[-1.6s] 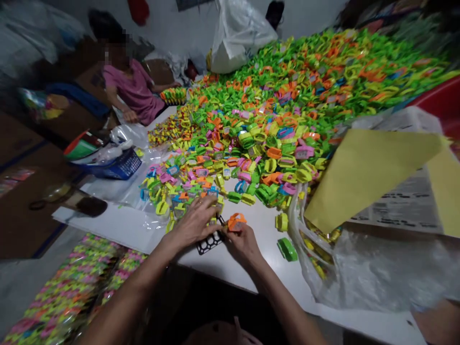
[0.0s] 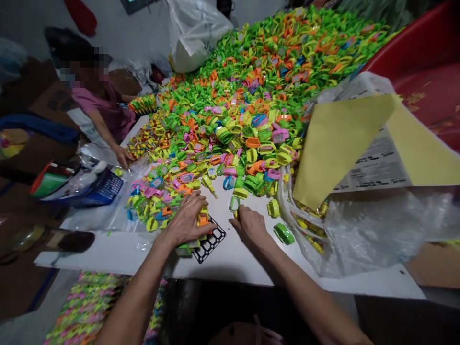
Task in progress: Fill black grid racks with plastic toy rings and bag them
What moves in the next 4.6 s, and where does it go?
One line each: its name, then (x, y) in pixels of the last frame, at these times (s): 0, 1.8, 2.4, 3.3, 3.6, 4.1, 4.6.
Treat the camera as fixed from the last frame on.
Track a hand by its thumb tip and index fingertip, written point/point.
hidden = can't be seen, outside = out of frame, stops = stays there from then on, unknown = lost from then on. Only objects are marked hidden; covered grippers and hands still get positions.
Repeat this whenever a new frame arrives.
black grid rack with toy rings: (194, 226) (218, 207) (217, 205) (207, 200) (211, 204) (211, 208) (209, 185)
yellow toy ring: (237, 213) (247, 231) (217, 233) hidden hidden hidden (189, 247)
left hand: (215, 225)/(211, 207) (230, 206)/(233, 197) (204, 214)/(211, 202) (210, 220)/(215, 208) (226, 205)/(224, 190) (233, 207)/(226, 210) (150, 202)/(151, 198)
right hand: (235, 216)/(240, 215) (235, 234)/(236, 232) (211, 244)/(210, 243) (212, 237)/(208, 238) (226, 213)/(222, 214) (219, 219)/(219, 220) (211, 171)/(211, 172)

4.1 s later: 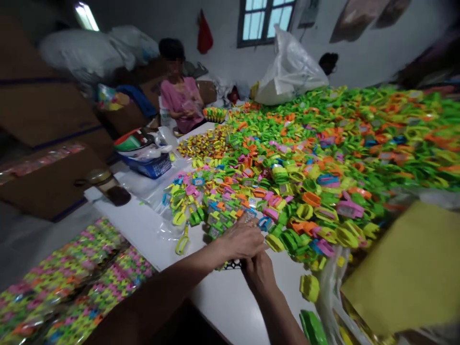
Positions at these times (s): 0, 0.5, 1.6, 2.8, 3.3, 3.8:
black grid rack with toy rings: (229, 226) (225, 245) stops
green toy ring: hidden hidden hidden hidden (248, 281) (228, 259)
blue toy ring: hidden hidden (187, 193) hidden (205, 298) hidden
left hand: (271, 249)/(260, 247) (190, 193)/(191, 190) (192, 200)/(188, 190) unknown
right hand: (244, 249)/(241, 248) (261, 199)/(258, 198) unknown

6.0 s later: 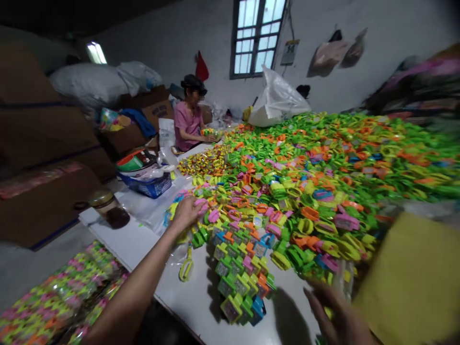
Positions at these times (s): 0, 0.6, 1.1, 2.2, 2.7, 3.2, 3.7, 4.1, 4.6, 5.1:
black grid rack with toy rings: (242, 268) (252, 260) (243, 252) (235, 261) (241, 256) (237, 253) (234, 251) (247, 271) (254, 290) (243, 291)
orange toy ring: (263, 285) (263, 285) (263, 285) (263, 285) hidden hidden hidden hidden (280, 316) (260, 310)
yellow toy ring: (231, 309) (231, 309) (231, 309) (231, 309) hidden hidden hidden hidden (243, 335) hidden
green toy ring: (247, 310) (247, 310) (247, 310) (247, 310) hidden hidden hidden hidden (258, 342) hidden
blue toy ring: (259, 308) (259, 308) (259, 308) (259, 308) hidden hidden hidden hidden (264, 336) (241, 331)
pink toy ring: (201, 206) (301, 322) (273, 297) (260, 297) (262, 298) (265, 300) (259, 300) (265, 315) (275, 341) (254, 342)
yellow toy ring: hidden hidden hidden (220, 191) (305, 299) (280, 306) (263, 301) outside outside outside
left hand: (204, 205)/(201, 209) (277, 316)/(281, 278) (275, 316)/(278, 288) (220, 201)/(219, 198) (292, 304)/(296, 268) (281, 318)/(292, 282) (271, 311)/(288, 300) outside (279, 253)/(280, 239) (293, 289)/(270, 287)
right hand: (300, 287)/(297, 272) (277, 312)/(273, 312) (260, 306)/(255, 298) (288, 264)/(283, 261) (287, 297)/(283, 294) (266, 311)/(264, 306) (260, 307)/(255, 294) outside/(265, 339) (290, 288)/(283, 279) (263, 291)/(256, 284)

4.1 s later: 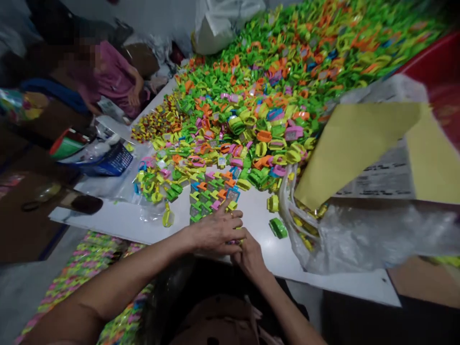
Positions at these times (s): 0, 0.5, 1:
black grid rack with toy rings: (214, 206) (215, 216) (217, 220)
pink toy ring: (222, 227) (226, 239) (222, 246)
yellow toy ring: (241, 243) (235, 237) (231, 245)
left hand: (244, 251)/(242, 243) (219, 182)/(222, 171) (239, 203)/(226, 209)
right hand: (236, 245)/(231, 241) (242, 204)/(239, 201) (227, 215)/(223, 212)

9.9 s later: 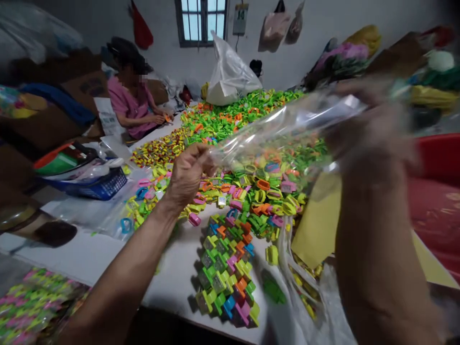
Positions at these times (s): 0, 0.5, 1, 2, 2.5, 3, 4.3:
black grid rack with toy rings: (228, 268) (228, 268) (228, 268) (228, 314) (233, 335) (225, 331) hidden
orange toy ring: (241, 287) (241, 287) (241, 287) (247, 339) outside outside hidden
yellow toy ring: (204, 302) (204, 302) (204, 302) outside outside outside hidden
green toy ring: (218, 305) (218, 305) (218, 305) outside outside outside hidden
blue toy ring: (229, 307) (229, 307) (229, 307) outside outside outside hidden
pink toy ring: (243, 312) (243, 312) (243, 312) outside outside outside hidden
yellow toy ring: (254, 314) (254, 314) (254, 314) outside outside outside hidden
clear plastic bag: (280, 134) (231, 206) (235, 205) (224, 237) (230, 241) (225, 262) (237, 317)
left hand: (208, 150)/(208, 150) (207, 197)/(206, 201) (205, 201)/(207, 207) unknown

